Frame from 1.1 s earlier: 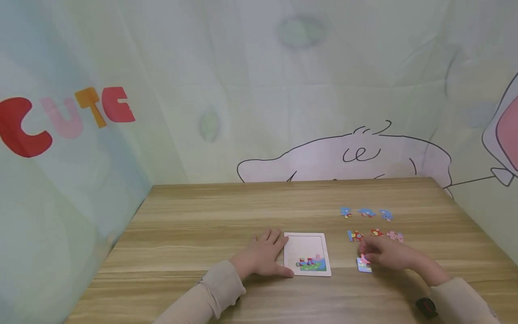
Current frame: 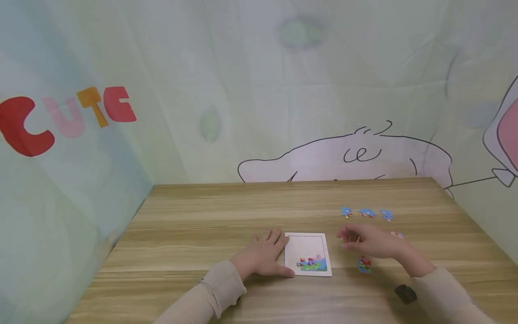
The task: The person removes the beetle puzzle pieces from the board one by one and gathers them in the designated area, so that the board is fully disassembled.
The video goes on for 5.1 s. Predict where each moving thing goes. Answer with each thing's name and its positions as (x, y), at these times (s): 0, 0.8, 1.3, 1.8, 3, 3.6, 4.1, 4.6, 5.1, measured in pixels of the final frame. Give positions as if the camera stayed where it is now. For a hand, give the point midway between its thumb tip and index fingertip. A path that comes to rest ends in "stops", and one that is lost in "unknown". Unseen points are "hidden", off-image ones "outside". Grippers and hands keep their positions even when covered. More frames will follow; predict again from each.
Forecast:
right hand: (329, 241) (299, 250) (295, 258) (295, 262) (296, 264) (297, 262) (297, 259) (297, 257) (301, 254)

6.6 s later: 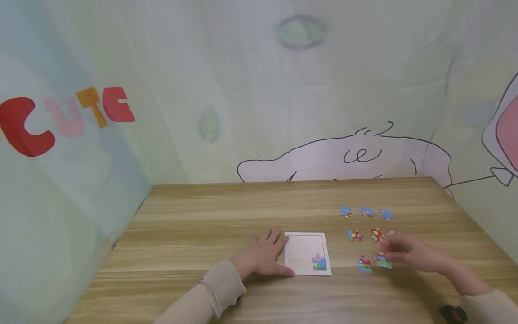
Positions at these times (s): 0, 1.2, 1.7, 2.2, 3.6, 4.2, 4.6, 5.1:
green puzzle edge piece with red and purple pattern: (382, 260) (390, 265) stops
right hand: (371, 254) (378, 259) (377, 258) (375, 256) (327, 244) (311, 251) (306, 256) (306, 260)

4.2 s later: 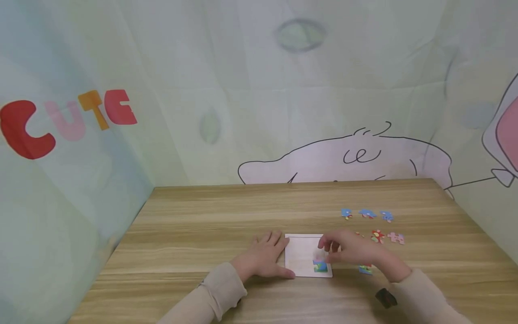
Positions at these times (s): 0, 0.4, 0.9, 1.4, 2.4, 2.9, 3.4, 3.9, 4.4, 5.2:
blue, green and pink puzzle corner piece: (321, 265) (321, 265) (320, 265) (320, 265) (319, 264) (321, 264) (324, 263) (353, 262) (378, 260) (409, 261)
right hand: (311, 253) (306, 257) (307, 262) (308, 265) (308, 264) (307, 258) (314, 254) (340, 253) (363, 250) (394, 251)

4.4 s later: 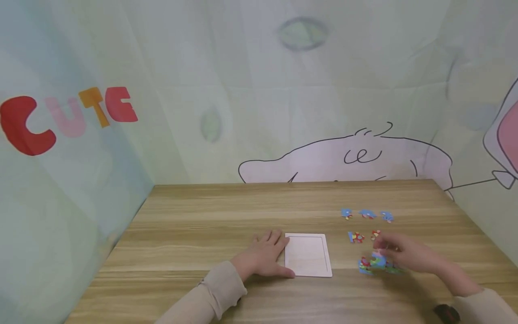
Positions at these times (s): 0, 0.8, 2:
blue, green and pink puzzle corner piece: (378, 260) (408, 261) (413, 267)
right hand: (363, 250) (394, 252) (397, 257)

